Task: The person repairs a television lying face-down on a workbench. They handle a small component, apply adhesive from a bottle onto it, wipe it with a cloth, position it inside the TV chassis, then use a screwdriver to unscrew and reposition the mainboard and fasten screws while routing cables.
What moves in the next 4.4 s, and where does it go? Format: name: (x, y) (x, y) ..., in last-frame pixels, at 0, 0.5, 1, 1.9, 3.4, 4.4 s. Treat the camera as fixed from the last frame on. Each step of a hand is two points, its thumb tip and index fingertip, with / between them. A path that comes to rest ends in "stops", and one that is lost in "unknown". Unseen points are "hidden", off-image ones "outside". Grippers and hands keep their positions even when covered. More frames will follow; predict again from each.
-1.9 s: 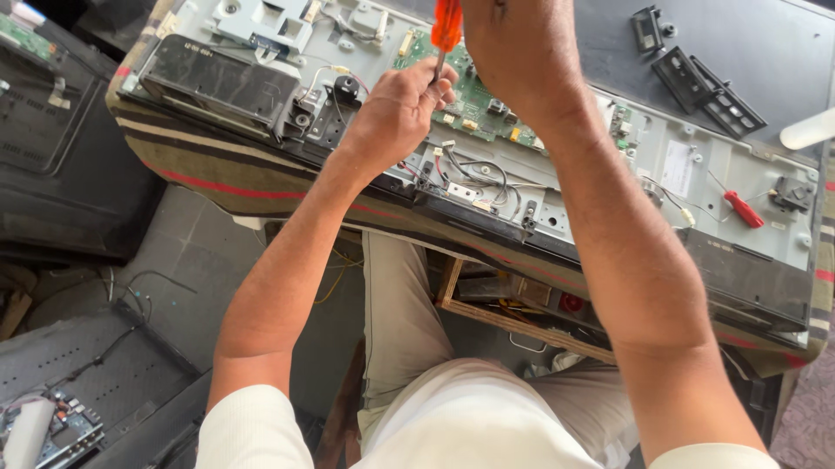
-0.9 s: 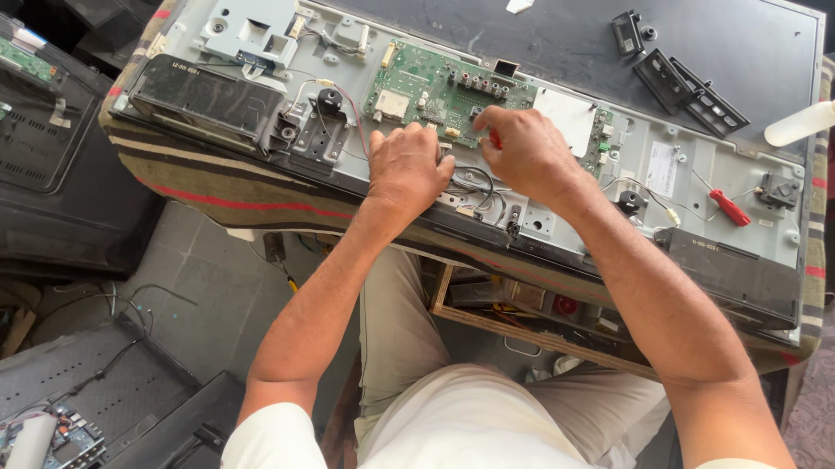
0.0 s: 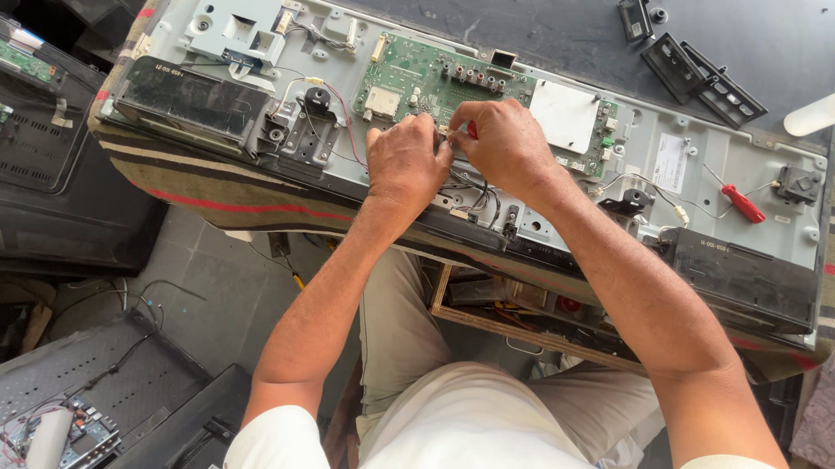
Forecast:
long orange-handled screwdriver: (472, 130) (473, 130) (478, 134) (477, 134) (472, 146) (468, 152)
black and grey cable bundle with white connector: (470, 180) (471, 179) (470, 172) (461, 169) (454, 172) (449, 168)
red and black wire with white connector: (352, 143) (352, 143) (352, 143) (355, 130) (347, 103) (351, 112)
left hand: (447, 146)/(433, 146) (448, 139)/(432, 141) (446, 134)/(434, 135) (413, 156)/(386, 160) (417, 139)/(405, 144) (417, 142)/(404, 144)
right hand: (455, 136)/(456, 131) (458, 134)/(455, 132) (466, 143)/(454, 134) (460, 140)/(455, 128) (454, 149)/(452, 131) (455, 154)/(449, 133)

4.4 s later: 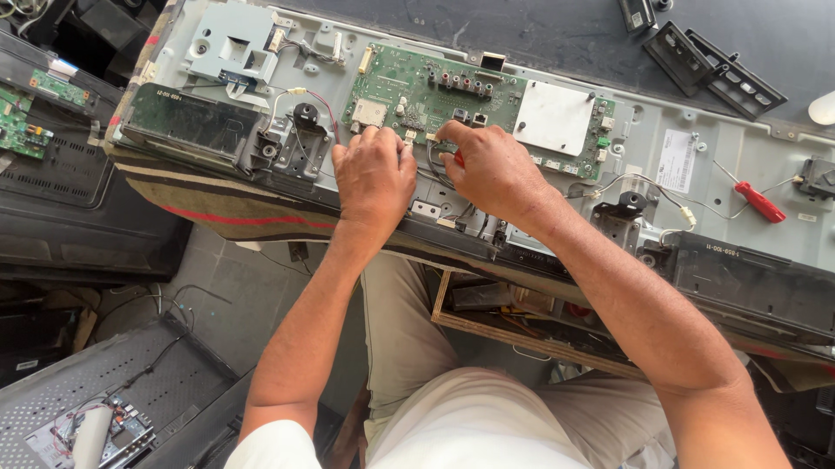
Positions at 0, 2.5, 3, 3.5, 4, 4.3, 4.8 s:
long orange-handled screwdriver: (459, 158) hidden (817, 76) (797, 77) (808, 68) stops
red and black wire with white connector: (334, 125) (341, 118) (356, 163) stops
left hand: (410, 149)/(397, 151) (420, 135)/(399, 133) (559, 145)/(578, 138) (564, 148)/(582, 150) stops

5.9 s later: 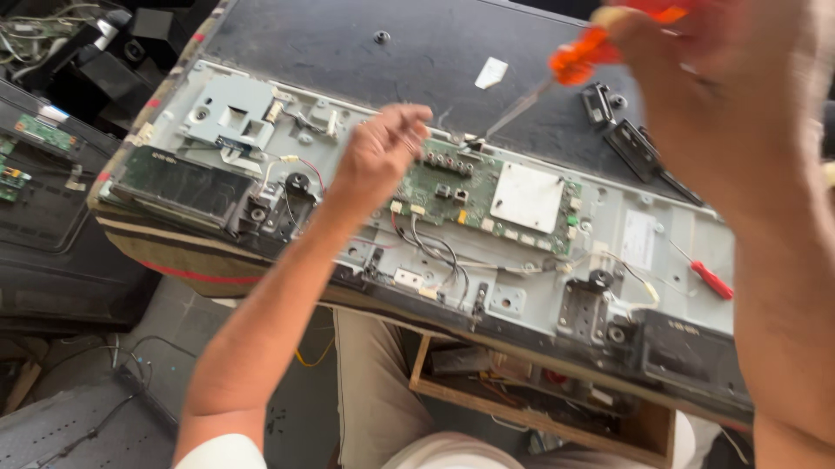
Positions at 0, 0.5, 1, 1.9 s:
long orange-handled screwdriver: (571, 65) (398, 33) (378, 40) (367, 40)
small metal screw: (471, 168) (399, 98) (392, 105) (388, 103)
left hand: (429, 130)/(436, 119) (401, 91)/(402, 85) (392, 97)/(388, 97) (386, 91)/(384, 96)
right hand: (621, 32)/(623, 33) (382, 3)/outside (360, 16)/outside outside

